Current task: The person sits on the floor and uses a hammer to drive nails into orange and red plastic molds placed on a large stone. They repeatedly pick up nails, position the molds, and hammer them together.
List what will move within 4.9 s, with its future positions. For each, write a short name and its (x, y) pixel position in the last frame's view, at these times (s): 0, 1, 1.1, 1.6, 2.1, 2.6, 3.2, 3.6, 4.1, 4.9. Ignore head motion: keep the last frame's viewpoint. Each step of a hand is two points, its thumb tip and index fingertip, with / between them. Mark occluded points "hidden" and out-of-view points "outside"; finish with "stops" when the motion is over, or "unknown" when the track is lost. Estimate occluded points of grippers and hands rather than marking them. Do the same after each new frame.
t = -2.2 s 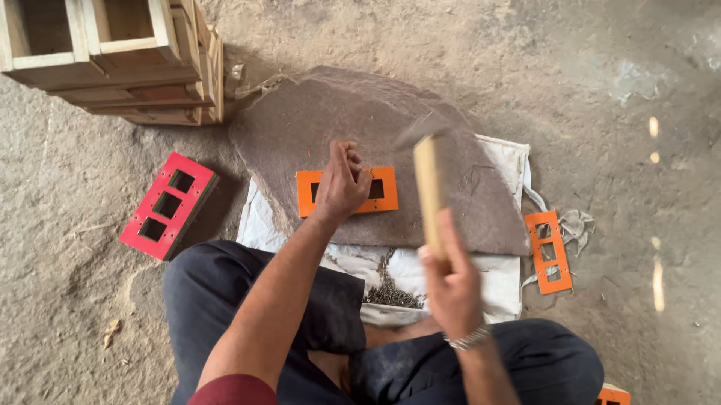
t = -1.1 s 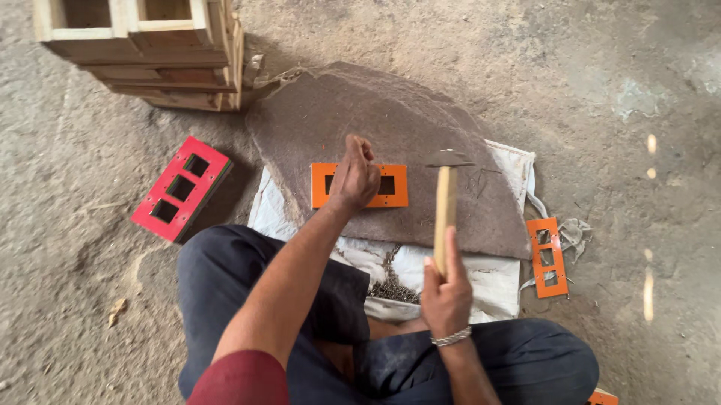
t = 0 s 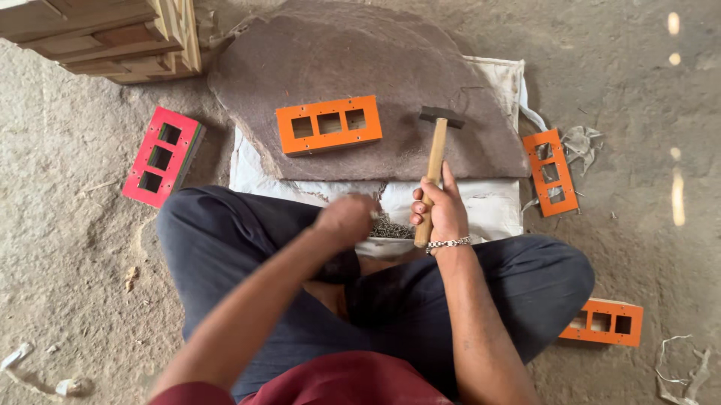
wooden-handled hammer: (435, 166) (434, 167) (434, 167) (433, 167) (408, 152) (336, 134) (337, 136) (409, 51) (359, 125) (429, 171)
wooden box with orange three-hole plate: (329, 124) (329, 124) (329, 124) (329, 124) (329, 124) (329, 124) (329, 124) (329, 124) (329, 124) (306, 110)
left hand: (372, 215)/(375, 208) (346, 169)/(353, 165) (315, 136)/(320, 130) (299, 108)/(302, 101) (303, 107)/(305, 104) (299, 105)/(280, 74) (299, 104)/(275, 73) (281, 108)/(261, 71) (280, 104)/(248, 74) (356, 171)/(309, 132)
right hand: (425, 182)/(439, 158) (424, 183)/(440, 159) (423, 183)/(441, 159) (422, 183)/(441, 159) (398, 195)/(419, 157) (346, 180)/(346, 139) (350, 180)/(349, 139) (393, 142)/(412, 94) (362, 177)/(368, 139) (410, 196)/(436, 169)

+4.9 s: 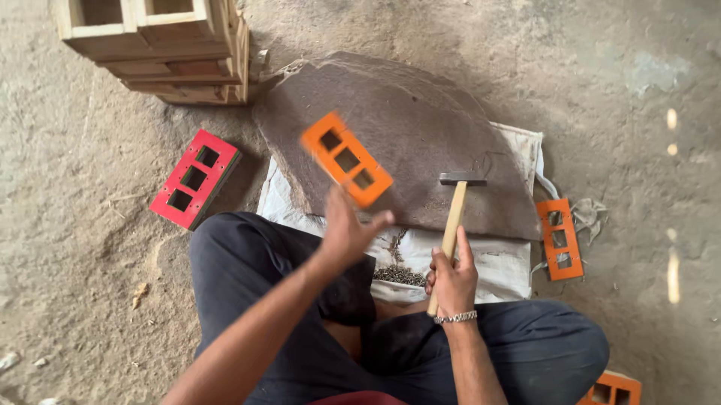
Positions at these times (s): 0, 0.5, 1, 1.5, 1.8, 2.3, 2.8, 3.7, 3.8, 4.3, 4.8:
wooden-handled hammer: (453, 231) (452, 230) (443, 219) (422, 220) (458, 221) (429, 221) (437, 225) (439, 214) (436, 209) (411, 193) (413, 181)
wooden box with orange three-hole plate: (347, 159) (357, 184) (373, 188) (368, 187) (354, 171) stops
left hand: (386, 221)/(347, 179) (362, 206)/(364, 168) (379, 211)/(368, 176) (379, 208)/(366, 171) (396, 209)/(396, 202) (400, 281)/(396, 275) (385, 199)/(381, 196) (376, 153)/(378, 148) (377, 154)/(377, 149) (374, 151)/(377, 140) (373, 152)/(365, 120)
right hand: (434, 252)/(459, 228) (434, 249)/(459, 227) (431, 271)/(454, 237) (419, 269)/(434, 233) (443, 250)/(467, 218) (424, 255)/(439, 222) (425, 253)/(443, 223) (426, 248)/(448, 216) (425, 248)/(446, 216) (408, 235)/(420, 202) (410, 229)/(423, 194)

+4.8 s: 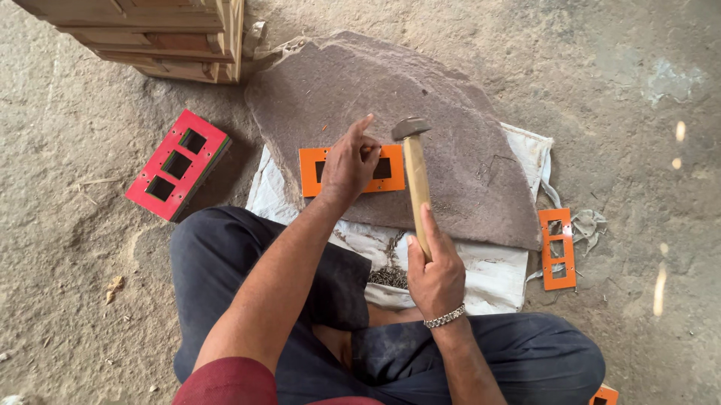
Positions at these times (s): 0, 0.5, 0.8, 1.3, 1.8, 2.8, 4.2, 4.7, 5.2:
wooden-handled hammer: (418, 189) (499, 157) (444, 181) (445, 233) (464, 233) (461, 236) (430, 218) (421, 200) (412, 197)
wooden box with orange three-hole plate: (353, 170) (353, 170) (353, 170) (353, 170) (403, 173) stops
left hand: (375, 150)/(369, 115) (360, 148)/(360, 117) (362, 144)/(358, 123) (365, 152)/(359, 120) (374, 196)/(395, 132) (389, 275)/(392, 268) (385, 153)/(387, 148) (381, 150)/(382, 120) (382, 150)/(374, 115)
right hand: (410, 239)/(428, 204) (470, 237)/(486, 213) (407, 236)/(421, 208) (426, 262)/(454, 231) (448, 246)/(473, 227) (445, 247)/(470, 227) (420, 262)/(443, 229) (413, 246)/(431, 212) (413, 244)/(427, 210)

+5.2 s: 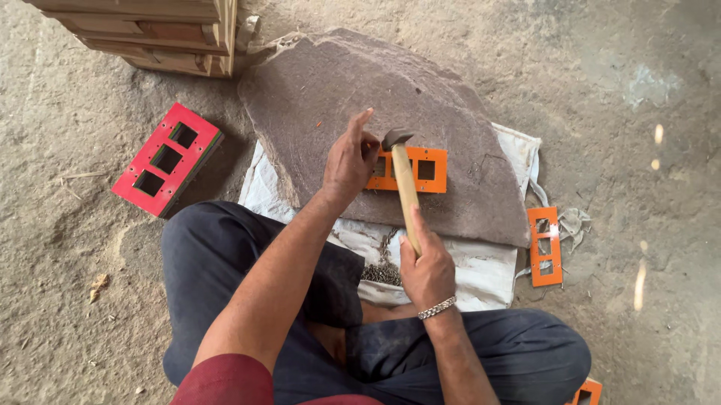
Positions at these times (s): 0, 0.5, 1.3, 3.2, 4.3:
wooden-handled hammer: (406, 194) (659, 327) (440, 244) (431, 231) (426, 227)
wooden box with orange three-hole plate: (400, 169) (400, 169) (409, 175) (587, 353) (587, 353)
open wooden box: hidden hidden hidden outside (340, 160)
left hand: (375, 147)/(368, 112) (361, 146)/(357, 121) (381, 193)/(394, 150) outside (338, 156)/(330, 153)
right hand: (405, 240)/(420, 206) (580, 297)/(583, 276) (422, 257)/(431, 248) (417, 242)/(437, 226) (411, 243)/(432, 226)

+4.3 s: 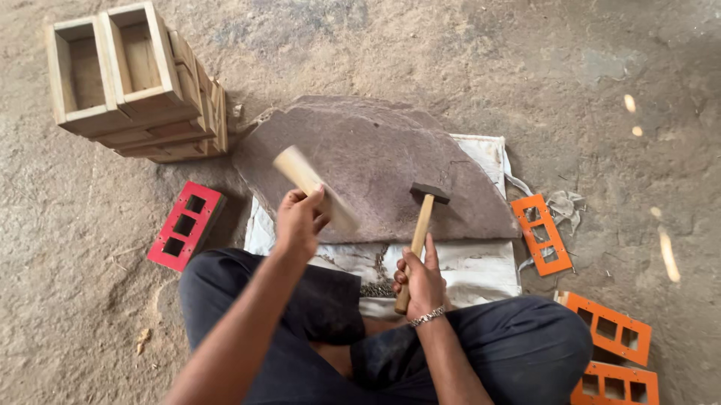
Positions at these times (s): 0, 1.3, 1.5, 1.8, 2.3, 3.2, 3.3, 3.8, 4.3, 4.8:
wooden-handled hammer: (419, 236) (396, 210) (398, 228) (406, 235) (323, 225) (398, 225) (399, 225) (405, 226) (387, 223) (387, 223)
open wooden box: (315, 189) (327, 190) (327, 187) (331, 190) (364, 181) (335, 199) (335, 199) (335, 199) (336, 205) (335, 207)
red three-hole plate: (185, 225) (185, 225) (185, 225) (185, 225) (185, 225) (189, 218) (188, 214) (336, 193) (336, 197) (335, 201)
left hand: (320, 189)/(315, 189) (324, 201)/(324, 183) (318, 200)/(311, 170) (312, 209)/(298, 192) (344, 206)/(335, 188) (214, 234)/(166, 205) (211, 230)/(163, 198) (343, 217)/(323, 157) (329, 225)/(298, 199) (309, 225)/(294, 181)
right hand: (406, 252)/(427, 235) (409, 261)/(423, 227) (407, 258)/(425, 225) (406, 265)/(425, 234) (374, 273)/(374, 238) (407, 239)/(426, 219) (405, 240)/(424, 220) (403, 249)/(432, 228) (357, 217)/(386, 179) (374, 223)/(359, 163)

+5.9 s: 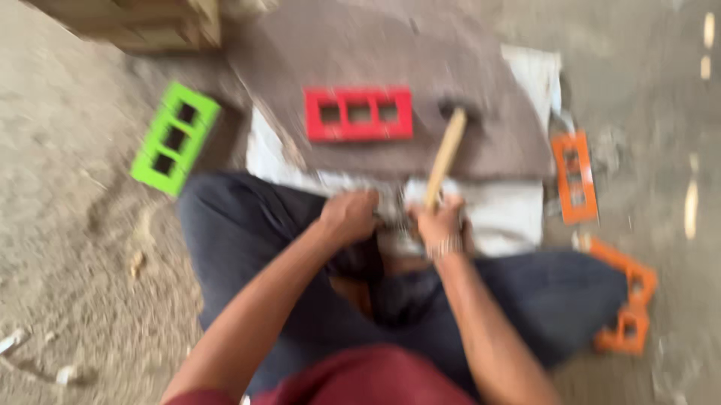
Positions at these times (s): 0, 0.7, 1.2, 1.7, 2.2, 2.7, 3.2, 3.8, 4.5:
wooden-handled hammer: (445, 158) (485, 173) (487, 169) (480, 159) (470, 143) (452, 137) (422, 115) (421, 107) (437, 91)
left hand: (378, 219)/(372, 201) (396, 228)/(396, 228) (398, 169)/(399, 168) (371, 92)/(376, 85) (380, 94)/(382, 89) (383, 95)/(385, 90) (381, 95)/(382, 71) (381, 94)/(371, 64) (369, 90)/(364, 67)
right hand: (415, 200)/(442, 191) (468, 191)/(464, 184) (462, 190)/(462, 181) (456, 192)/(458, 183) (455, 184)/(453, 176) (436, 196)/(458, 164) (422, 190)/(439, 150) (423, 186)/(439, 146) (434, 180)/(453, 147)

